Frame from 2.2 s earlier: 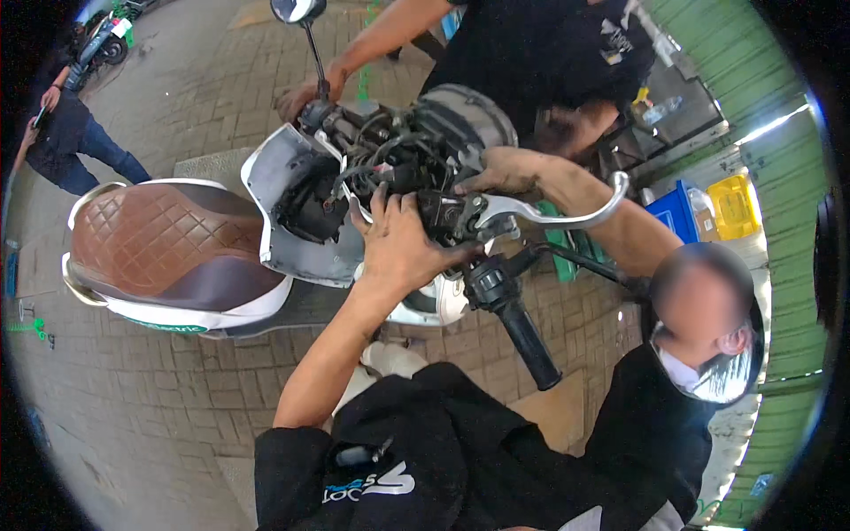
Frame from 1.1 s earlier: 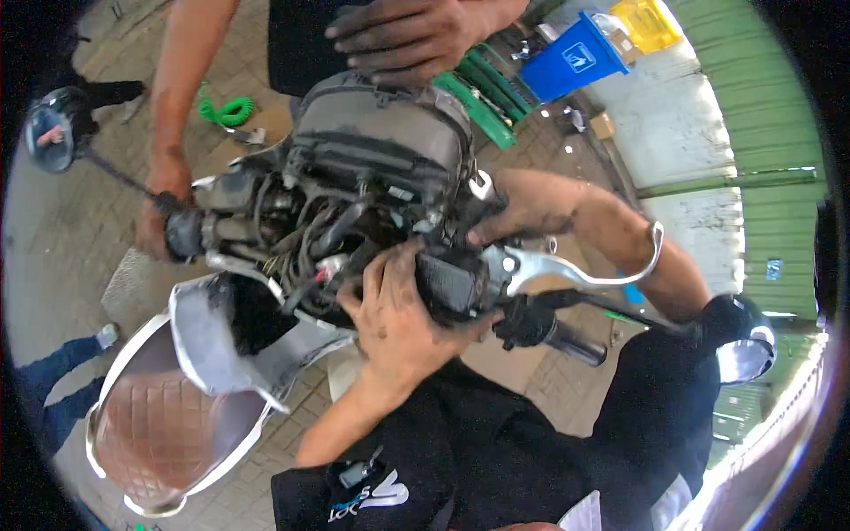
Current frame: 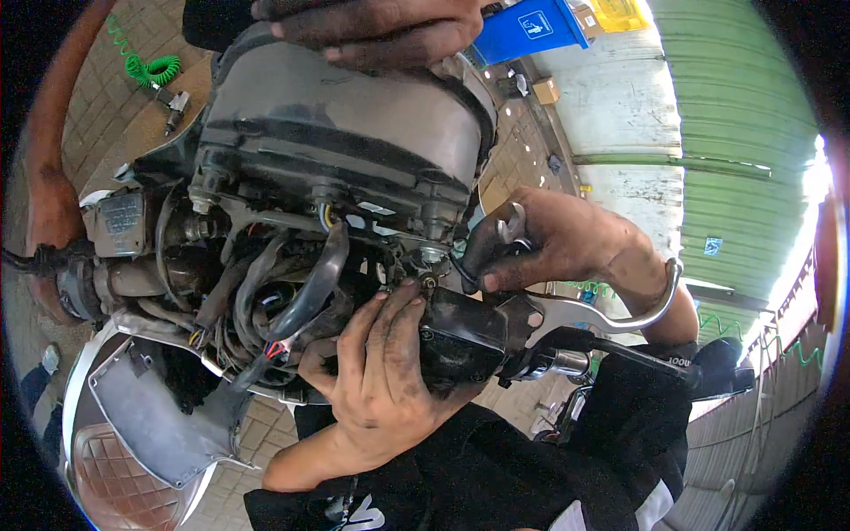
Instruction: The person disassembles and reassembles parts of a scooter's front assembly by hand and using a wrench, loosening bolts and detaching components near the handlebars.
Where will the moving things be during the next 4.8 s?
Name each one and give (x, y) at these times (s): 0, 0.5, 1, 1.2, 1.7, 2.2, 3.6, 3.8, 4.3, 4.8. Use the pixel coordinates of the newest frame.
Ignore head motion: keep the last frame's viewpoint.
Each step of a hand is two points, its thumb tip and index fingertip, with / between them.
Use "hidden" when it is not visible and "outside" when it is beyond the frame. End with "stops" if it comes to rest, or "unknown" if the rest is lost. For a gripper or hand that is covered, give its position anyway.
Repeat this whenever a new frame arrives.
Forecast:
silver open-end wrench: (513, 228) (504, 206) (517, 204) (522, 203) (533, 216) (605, 261) (424, 384) (423, 382) (427, 378) hidden
black brake switch with wire and white connector: (465, 272) (468, 267) (471, 258) (472, 254) (475, 245) (491, 261) (500, 274) (501, 270) stops
left hand: (468, 366)/(411, 296) (429, 356)/(426, 264) (599, 270)/(615, 213) (542, 191)/(528, 147) (426, 250)/(448, 230) (465, 270)/(456, 243) (475, 274)/(466, 254) (470, 274)/(460, 254) (471, 276)/(466, 257) (467, 286)/(469, 265)
right hand: (481, 290)/(489, 272) (478, 280)/(475, 250) (483, 259)/(463, 234) (483, 254)/(468, 239) (493, 257)/(474, 241) (591, 272)/(584, 261) (438, 365)/(438, 336) (422, 371)/(435, 338) (427, 366)/(434, 345) (427, 363)/(434, 341)

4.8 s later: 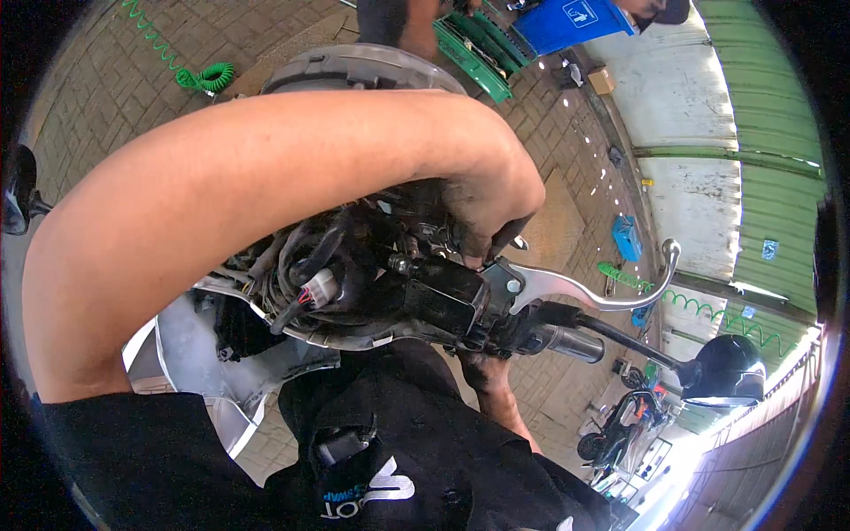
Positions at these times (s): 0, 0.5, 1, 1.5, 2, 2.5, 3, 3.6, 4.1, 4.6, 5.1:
black brake switch with wire and white connector: (502, 246) (500, 243) (501, 237) (489, 221) (484, 197) (470, 200) (464, 219) (467, 205) (473, 167) (474, 200) (466, 196)
left hand: (466, 260)/(475, 243) (463, 256)/(469, 241) (456, 260)/(458, 247) (453, 245)/(451, 232) (439, 234)/(446, 225) (442, 234)/(445, 222) (432, 232)/(451, 215) (430, 235)/(440, 225) (435, 232)/(458, 221) (433, 238)/(448, 227) (434, 231)/(448, 220)
right hand: (456, 339)/(464, 319) (453, 337)/(462, 321) (440, 340)/(450, 308) (422, 327)/(439, 290) (426, 323)/(444, 280) (422, 314)/(439, 269) (423, 316)/(441, 272) (421, 312)/(441, 265) (422, 317)/(436, 270) (422, 316)/(438, 276) (422, 317)/(436, 279)

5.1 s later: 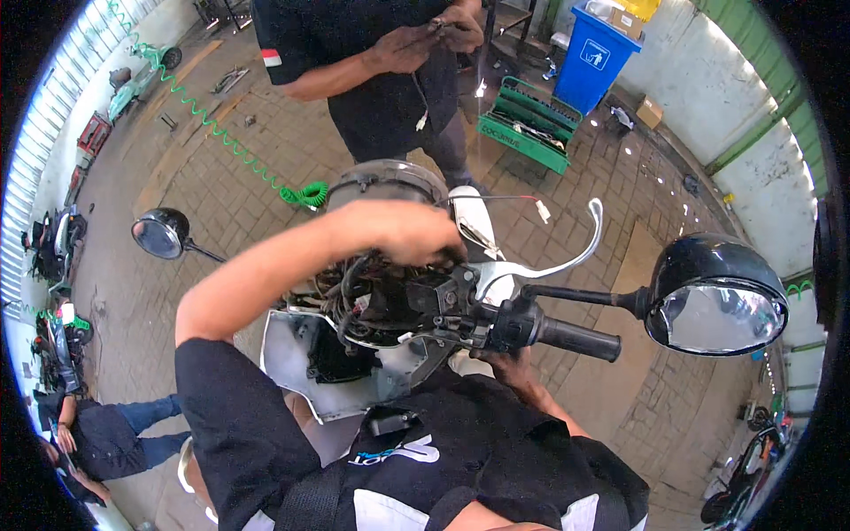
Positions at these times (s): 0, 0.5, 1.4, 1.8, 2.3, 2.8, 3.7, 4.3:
black brake switch with wire and white connector: (461, 239) (465, 257) (481, 255) (449, 211) (482, 245) (441, 219) (468, 241) (429, 227)
left hand: (439, 265)/(456, 260) (439, 275)/(452, 270) (455, 271)/(462, 265) (443, 266)/(448, 258) (455, 266)/(461, 263) (438, 270)/(464, 264) (450, 270)/(464, 263) (436, 267)/(464, 260)
right hand: (474, 355)/(488, 326) (490, 370)/(499, 348) (498, 360)/(508, 328) (501, 367)/(511, 334) (497, 356)/(508, 323) (489, 352)/(502, 317) (483, 345)/(500, 316) (478, 348)/(498, 313)

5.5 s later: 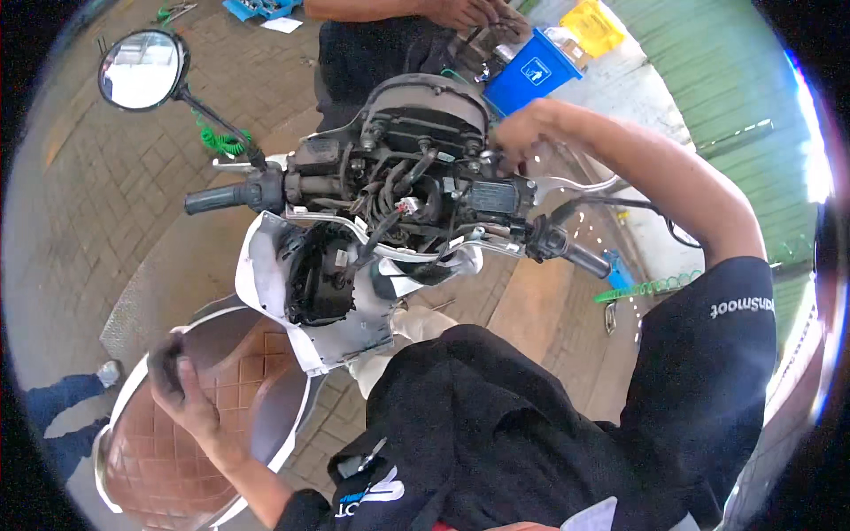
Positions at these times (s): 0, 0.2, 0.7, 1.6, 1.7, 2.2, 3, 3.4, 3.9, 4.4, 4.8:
silver open-end wrench: (522, 162) (520, 122) (518, 134) (515, 155) (558, 126) (538, 156) (515, 189) (523, 164) (547, 118) (602, 161) (486, 173)
black brake switch with wire and white connector: (493, 163) (492, 162) (480, 183) (480, 169) (490, 172) stops
left hand: (200, 353)/(181, 329) (200, 387)/(188, 389) (206, 397)/(199, 400) (163, 417)/(159, 417) (152, 417)/(138, 413) (428, 327)/(386, 302) (453, 169)/(408, 145) (476, 190)/(433, 164) (493, 213)/(464, 173) (495, 223)/(466, 198) (500, 229)/(475, 205)
right hand: (511, 174)/(516, 164) (506, 185)/(511, 182) (514, 192)/(523, 190) (518, 180)/(524, 176) (539, 153)/(533, 140) (721, 142)/(710, 137) (516, 194)/(505, 180) (521, 172)/(505, 164) (567, 146)/(535, 155) (608, 174)/(601, 169) (505, 163)/(486, 164)

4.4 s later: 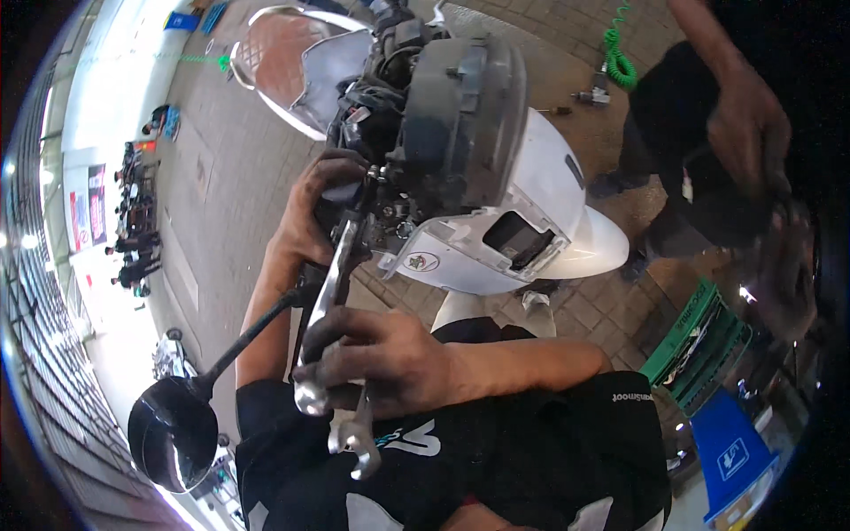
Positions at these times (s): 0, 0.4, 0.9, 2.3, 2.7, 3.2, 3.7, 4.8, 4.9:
silver open-end wrench: (361, 418) (456, 245) (435, 246) (418, 228) (395, 216) (447, 249) (417, 243) (426, 238) (425, 242)
left hand: (367, 234)/(362, 173) (366, 246)/(365, 193) (365, 253)/(377, 212) (364, 264)/(391, 203) (367, 260)/(396, 198) (366, 264)/(393, 205) (364, 266)/(379, 197) stops
right hand: (332, 407)/(313, 372) (482, 288)/(467, 245) (482, 270)/(454, 238) (452, 248)/(440, 226) (435, 230)/(435, 220) (476, 273)/(457, 242) (448, 277)/(422, 236) (462, 278)/(437, 230) (456, 282)/(431, 232)

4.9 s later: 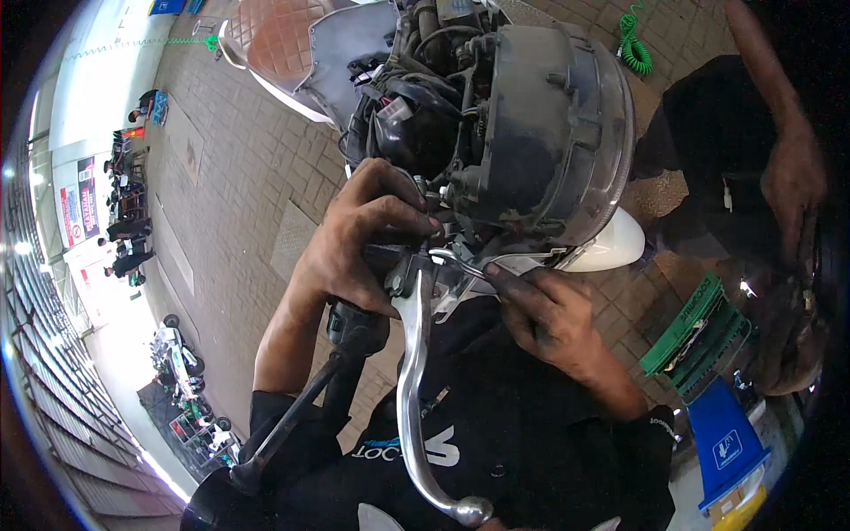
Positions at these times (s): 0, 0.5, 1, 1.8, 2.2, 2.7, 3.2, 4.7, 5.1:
silver open-end wrench: (475, 271) (462, 267) (471, 263) (473, 279) (464, 279) (455, 274) (461, 275) (488, 214) (483, 283)
left hand: (406, 301)/(430, 228) (407, 299)/(424, 213) (405, 304)/(429, 219) (401, 299)/(423, 232) (404, 297)/(419, 224) (401, 303)/(422, 223) (402, 297)/(424, 222) (408, 293)/(429, 223) (396, 303)/(435, 247)
right hand: (504, 311)/(490, 266) (478, 304)/(473, 266) (522, 307)/(510, 273) (504, 312)/(500, 276) (499, 301)/(490, 272) (482, 307)/(474, 275) (492, 299)/(483, 276) (560, 263)/(555, 238) (520, 302)/(507, 273)

